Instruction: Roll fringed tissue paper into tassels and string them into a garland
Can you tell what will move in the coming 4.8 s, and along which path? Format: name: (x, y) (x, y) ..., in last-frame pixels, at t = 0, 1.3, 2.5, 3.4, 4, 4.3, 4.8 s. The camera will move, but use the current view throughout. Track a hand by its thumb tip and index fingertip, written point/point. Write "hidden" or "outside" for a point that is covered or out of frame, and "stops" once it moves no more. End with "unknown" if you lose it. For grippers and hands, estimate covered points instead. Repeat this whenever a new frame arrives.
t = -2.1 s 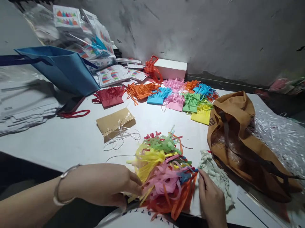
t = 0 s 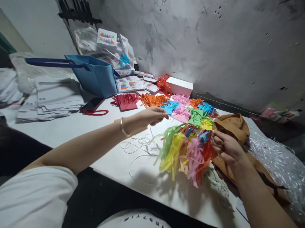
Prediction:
multicolored tissue tassel garland: (187, 149) (181, 169) (144, 130) (171, 171) (179, 177) (178, 183) (178, 181)
left hand: (170, 116)/(168, 121) (192, 165)/(184, 160) (165, 115)/(163, 118) (188, 165)/(195, 139) (189, 179)/(196, 139) (185, 172)/(191, 148) (187, 175)/(191, 151)
right hand: (210, 128)/(214, 138) (204, 167)/(199, 173) (239, 148)/(239, 146) (184, 151)/(182, 160) (178, 159)/(176, 157) (185, 152)/(181, 152) (183, 147)/(180, 149)

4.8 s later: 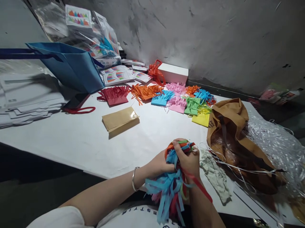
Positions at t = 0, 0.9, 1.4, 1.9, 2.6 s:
multicolored tissue tassel garland: (172, 179) (166, 180) (168, 181) (164, 179) (164, 179)
left hand: (181, 171)/(185, 144) (180, 179)/(184, 132) (181, 178)/(178, 141) (173, 169)/(175, 141) (179, 180)/(179, 134)
right hand: (176, 141)/(173, 143) (170, 151)/(169, 154) (169, 150)/(172, 158) (172, 160)/(175, 144) (170, 157)/(166, 157)

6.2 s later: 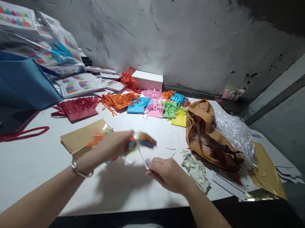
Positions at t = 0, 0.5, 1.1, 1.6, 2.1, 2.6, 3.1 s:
multicolored tissue tassel garland: (128, 143) (135, 171) (143, 175) (126, 179) (139, 172) (143, 175) (145, 182)
left hand: (136, 154)/(135, 151) (135, 171)/(138, 164) (138, 171)/(146, 162) (142, 164)/(146, 167) (155, 165)/(163, 147) (157, 173)/(160, 164) unknown
right hand: (151, 165)/(151, 168) (152, 160)/(150, 165) (150, 163)/(149, 168) (153, 165)/(152, 155) (160, 169)/(157, 173) (161, 163)/(154, 157) (154, 166)/(150, 169)

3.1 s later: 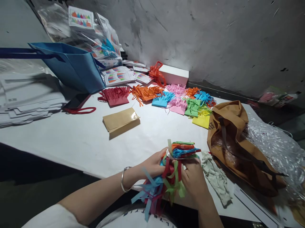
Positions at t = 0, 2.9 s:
multicolored tissue tassel garland: (168, 174) (142, 135)
white printed packaging envelope: (254, 205) (253, 194)
right hand: (176, 161)/(171, 162) (257, 196)/(260, 188)

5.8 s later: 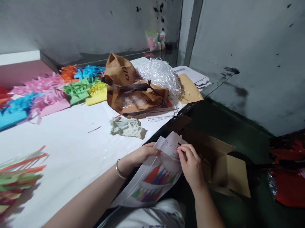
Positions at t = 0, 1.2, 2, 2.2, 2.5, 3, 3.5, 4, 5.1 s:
white printed packaging envelope: (152, 174) (130, 172) (109, 184) (64, 216) outside outside outside (15, 224) (73, 180)
left hand: (162, 155)/(164, 152) (132, 152)/(138, 151) (103, 162)/(118, 158) (63, 200)/(84, 194) outside outside (50, 223)/outside outside (16, 222)/(18, 202)
right hand: (180, 151)/(177, 151) (157, 149)/(152, 142) (185, 145)/(188, 138) (100, 193)/(71, 183) (45, 211)/outside (0, 220)/(11, 217) outside outside (80, 186)/(94, 177)

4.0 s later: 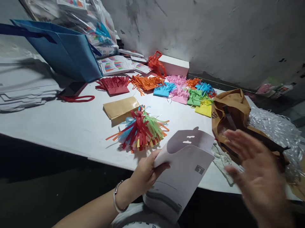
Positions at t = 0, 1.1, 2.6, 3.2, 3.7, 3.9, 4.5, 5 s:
white printed packaging envelope: (177, 172) (194, 170) (180, 177) (178, 175) (178, 174) (177, 176) stops
left hand: (167, 163)/(167, 152) (172, 168)/(171, 153) (161, 161)/(167, 152) (160, 161)/(157, 153) (158, 164)/(156, 155) (156, 163)/(152, 155) stops
right hand: (220, 165)/(232, 133) (193, 178)/(192, 175) (204, 189)/(197, 178) (200, 185)/(202, 182) (201, 178)/(205, 179) (205, 181)/(205, 177) (200, 179)/(206, 180) (202, 180)/(205, 183)

